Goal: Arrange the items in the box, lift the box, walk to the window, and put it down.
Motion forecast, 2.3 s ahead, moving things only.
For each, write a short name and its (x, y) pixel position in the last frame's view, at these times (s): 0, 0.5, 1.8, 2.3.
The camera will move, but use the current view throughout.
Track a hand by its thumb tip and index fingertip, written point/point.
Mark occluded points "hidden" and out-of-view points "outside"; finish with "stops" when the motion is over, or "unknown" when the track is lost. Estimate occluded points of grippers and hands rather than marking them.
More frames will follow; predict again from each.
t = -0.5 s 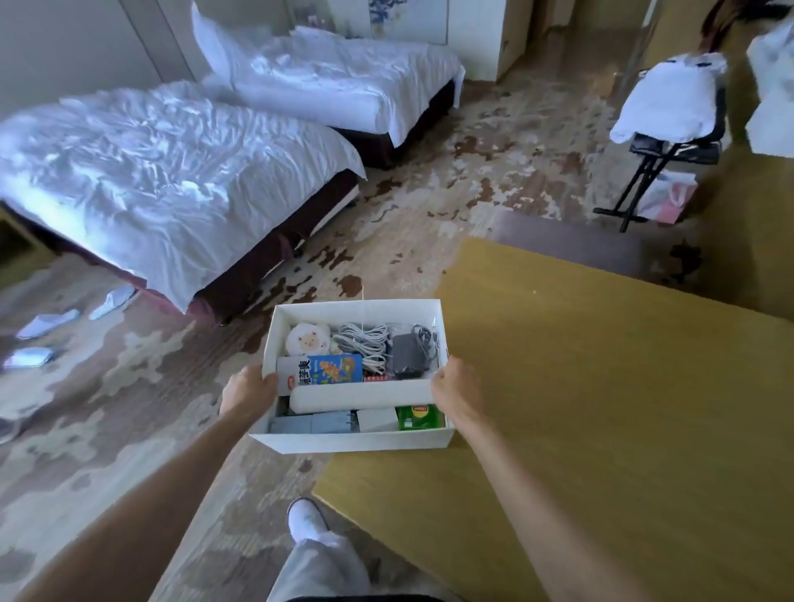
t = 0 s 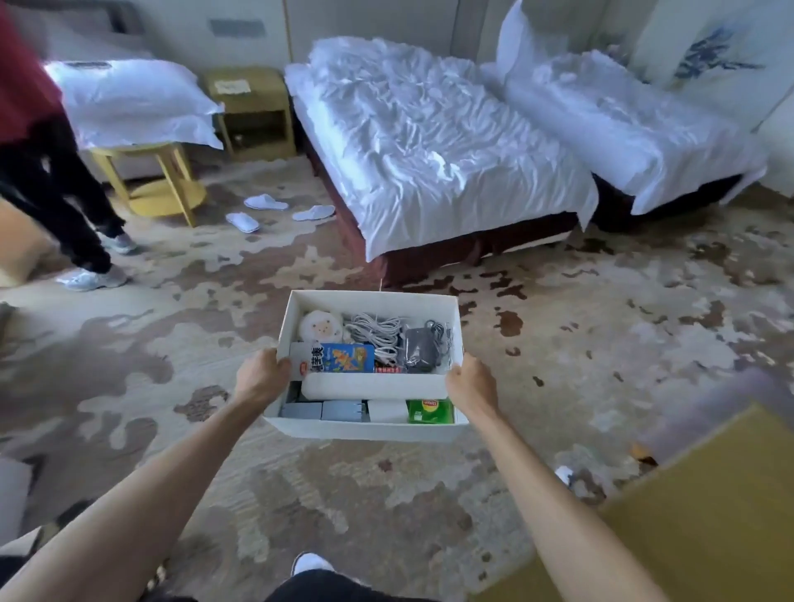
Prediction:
white box filled with assorted items: (370, 364) (165, 316) outside outside
left hand: (283, 362)/(285, 369) (70, 364)/(80, 371) outside outside
right hand: (460, 373)/(454, 377) (239, 282)/(244, 287) outside outside

